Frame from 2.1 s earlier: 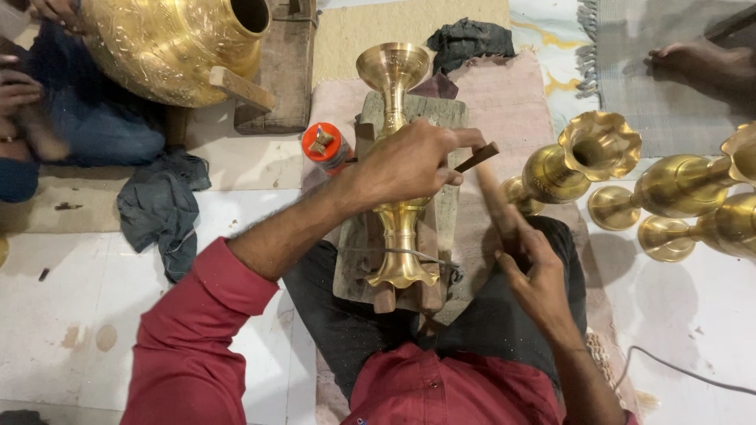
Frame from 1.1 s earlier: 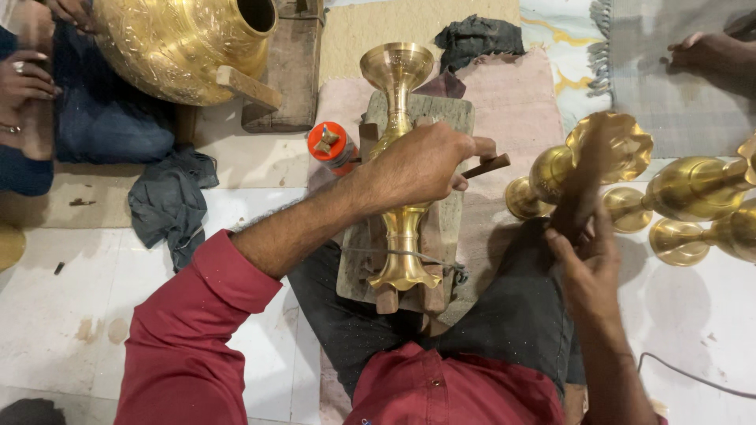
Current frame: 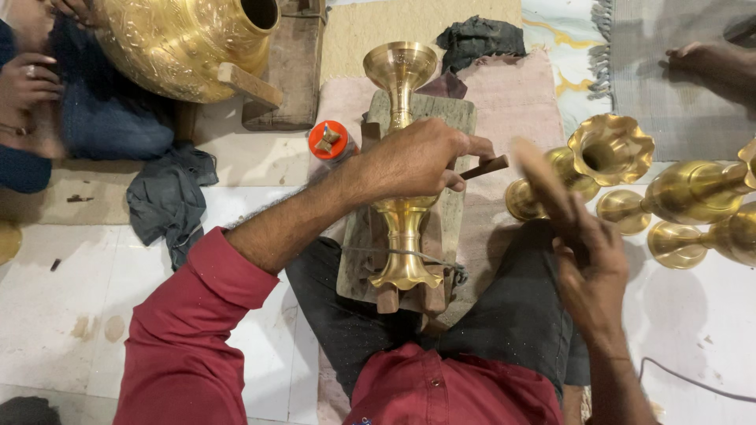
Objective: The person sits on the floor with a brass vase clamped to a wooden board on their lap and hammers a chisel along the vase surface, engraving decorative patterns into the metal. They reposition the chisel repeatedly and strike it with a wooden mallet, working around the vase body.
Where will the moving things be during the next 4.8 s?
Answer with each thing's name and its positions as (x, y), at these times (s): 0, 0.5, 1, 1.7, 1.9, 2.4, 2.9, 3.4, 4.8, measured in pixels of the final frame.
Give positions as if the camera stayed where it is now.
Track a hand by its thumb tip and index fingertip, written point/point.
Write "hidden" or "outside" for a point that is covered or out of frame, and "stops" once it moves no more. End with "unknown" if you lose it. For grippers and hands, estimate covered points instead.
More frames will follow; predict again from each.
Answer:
wooden mallet stick: (550, 198) (579, 209) (602, 190) (613, 182) (608, 181) (600, 188) (544, 182) (551, 177) (566, 146)
small engraving chisel: (478, 170) (477, 171) (474, 170) (467, 166) (466, 165) (463, 164) (459, 164) (454, 164) (436, 161)
left hand: (461, 189)/(487, 154) (459, 190)/(487, 154) (458, 185)/(487, 151) (448, 184)/(473, 150) (449, 181)/(474, 148) (435, 172)/(473, 145) (432, 171)/(467, 144) (438, 178)/(469, 142) (427, 185)/(443, 142)
right hand: (557, 245)/(579, 197) (562, 241)/(590, 195) (564, 240)/(604, 192) (567, 235)/(617, 182) (568, 236)/(619, 181) (566, 233)/(598, 181) (571, 233)/(575, 180) (584, 227)/(586, 175) (580, 196)/(594, 143)

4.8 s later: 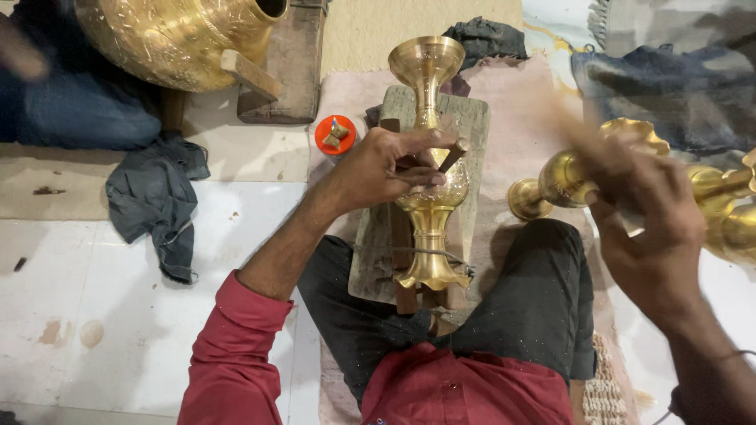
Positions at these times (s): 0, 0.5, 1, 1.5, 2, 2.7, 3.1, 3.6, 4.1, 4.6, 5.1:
wooden mallet stick: (585, 148) (599, 138) (581, 134) (534, 153) (540, 167) (512, 237) (506, 241) (537, 238) (548, 238) (570, 253) (589, 250)
small engraving chisel: (450, 159) (443, 162) (438, 161) (435, 162) (432, 162) (492, 188) stops
left hand: (440, 184)/(459, 140) (437, 182)/(454, 137) (432, 182)/(445, 140) (430, 180)/(444, 148) (426, 183)/(440, 148) (474, 200)/(506, 180) (472, 201)/(515, 186) (471, 205)/(515, 183) (474, 199)/(511, 183) (470, 198)/(512, 181) (460, 183)/(508, 181)
right hand: (595, 197)/(615, 146) (589, 201)/(630, 127) (589, 201)/(603, 142) (602, 194)/(575, 153) (607, 203)/(572, 161) (500, 277)/(527, 234) (498, 280)/(522, 237) (526, 278)/(554, 238) (541, 281)/(573, 244) (545, 279)/(579, 244) (551, 276)/(591, 253)

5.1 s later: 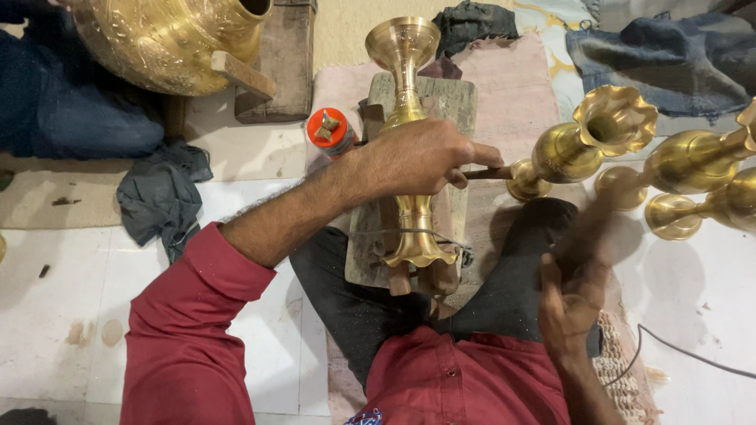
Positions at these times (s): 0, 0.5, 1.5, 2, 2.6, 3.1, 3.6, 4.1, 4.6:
wooden mallet stick: (588, 227) (603, 224) (555, 207) (585, 215) (549, 201) (562, 201) (591, 209) (583, 215) (545, 208)
small engraving chisel: (482, 174) (480, 174) (474, 172) (467, 172) (458, 173) (456, 174) (448, 176) (442, 177) (435, 177)
left hand: (453, 167)/(500, 161) (449, 171)/(501, 160) (456, 180)/(494, 162) (451, 184)/(483, 159) (448, 190)/(476, 161) (444, 193)/(472, 163) (435, 189)/(461, 163) (430, 192)/(456, 166) (424, 190)/(448, 162)
right hand: (552, 256)/(590, 229) (557, 255)/(601, 230) (568, 256)/(586, 216) (574, 247)/(596, 215) (575, 250)/(579, 209) (578, 239)/(594, 205) (577, 240)/(622, 210) (573, 239)/(617, 208) (578, 241)/(578, 207)

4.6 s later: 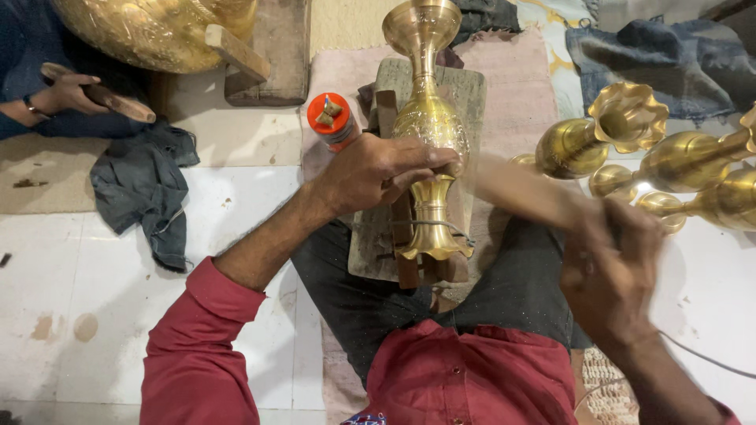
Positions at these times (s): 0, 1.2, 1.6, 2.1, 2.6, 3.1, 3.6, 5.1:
wooden mallet stick: (549, 203) (465, 281) (469, 245) (416, 286) (447, 241) (418, 287) (523, 211) (529, 163)
small engraving chisel: (443, 169) (380, 194) (369, 185) (352, 185) (359, 176) (358, 201) (353, 176) (448, 160)
left hand: (431, 181)/(458, 154) (395, 199)/(373, 177) (384, 189)/(363, 170) (364, 186)/(352, 179) (370, 180)/(362, 171) (372, 203)/(354, 193) (373, 181)/(357, 161) (439, 177)/(457, 146)
right hand: (580, 236)/(584, 203) (452, 274)/(482, 248) (453, 248)/(462, 238) (460, 264)/(449, 245) (449, 255)/(455, 238) (468, 279)/(452, 260) (498, 231)/(504, 211) (548, 213)/(534, 177)

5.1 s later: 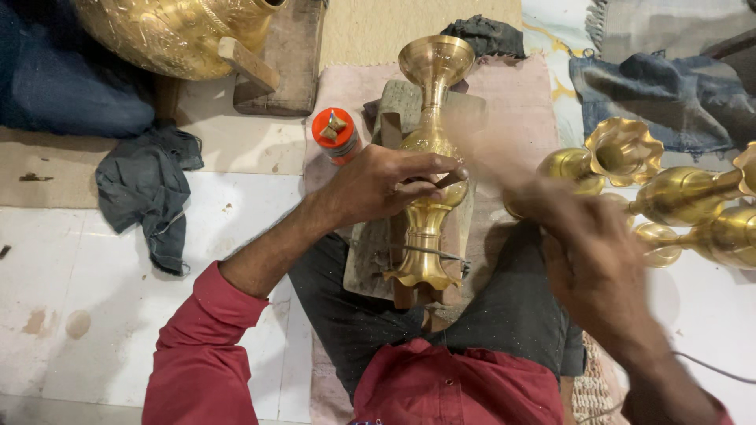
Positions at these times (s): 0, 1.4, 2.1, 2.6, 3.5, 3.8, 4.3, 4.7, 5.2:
wooden mallet stick: (526, 189) (525, 184) (522, 186) (499, 198) (555, 193) (501, 208) (530, 207) (545, 225) (518, 219)
small engraving chisel: (446, 181) (460, 183) (461, 185) (465, 182) (469, 181) (472, 187) (480, 187) (481, 189) (486, 180)
left hand: (437, 197)/(456, 168) (445, 201)/(472, 169) (448, 198)/(478, 174) (452, 200)/(477, 172) (457, 199)/(483, 170) (454, 199)/(483, 176) (461, 201)/(499, 176) (457, 198)/(493, 177) (474, 191)/(507, 171)
right hand: (543, 238)/(530, 203) (545, 238)/(570, 195) (532, 255)/(561, 198) (524, 252)/(533, 201) (534, 251)/(584, 201) (499, 264)/(529, 208) (531, 256)/(559, 226) (523, 259)/(551, 212) (503, 273)/(530, 222)

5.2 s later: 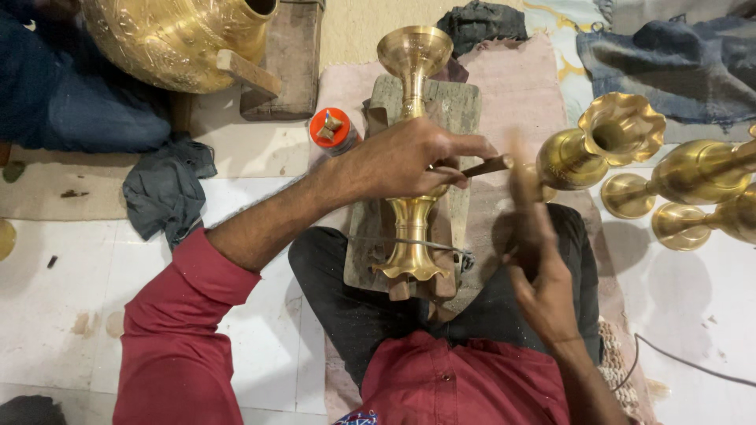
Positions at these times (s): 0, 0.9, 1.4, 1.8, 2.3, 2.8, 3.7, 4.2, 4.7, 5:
wooden mallet stick: (526, 207) (555, 203) (576, 225) (515, 225) (495, 223) (569, 221) (479, 220) (498, 221) (570, 186) (539, 184)
small engraving chisel: (482, 169) (483, 173) (485, 172) (488, 170) (487, 171) (490, 171) (488, 133) (488, 154) stops
left hand: (471, 181)/(502, 157) (467, 190)/(500, 160) (467, 188)/(501, 161) (470, 182)/(502, 159) (468, 190)/(498, 157) (473, 188)/(500, 157) (475, 157)/(496, 114) (470, 173)/(497, 143) (473, 173)/(495, 144) (472, 175)/(493, 147)
right hand: (513, 263)/(538, 209) (535, 245)/(571, 200) (536, 243)/(574, 212) (503, 268)/(529, 212) (502, 263)/(511, 207) (527, 237)/(555, 211) (477, 266)/(496, 223) (496, 268)/(513, 213) (529, 238)/(550, 208) (532, 243)/(544, 198)

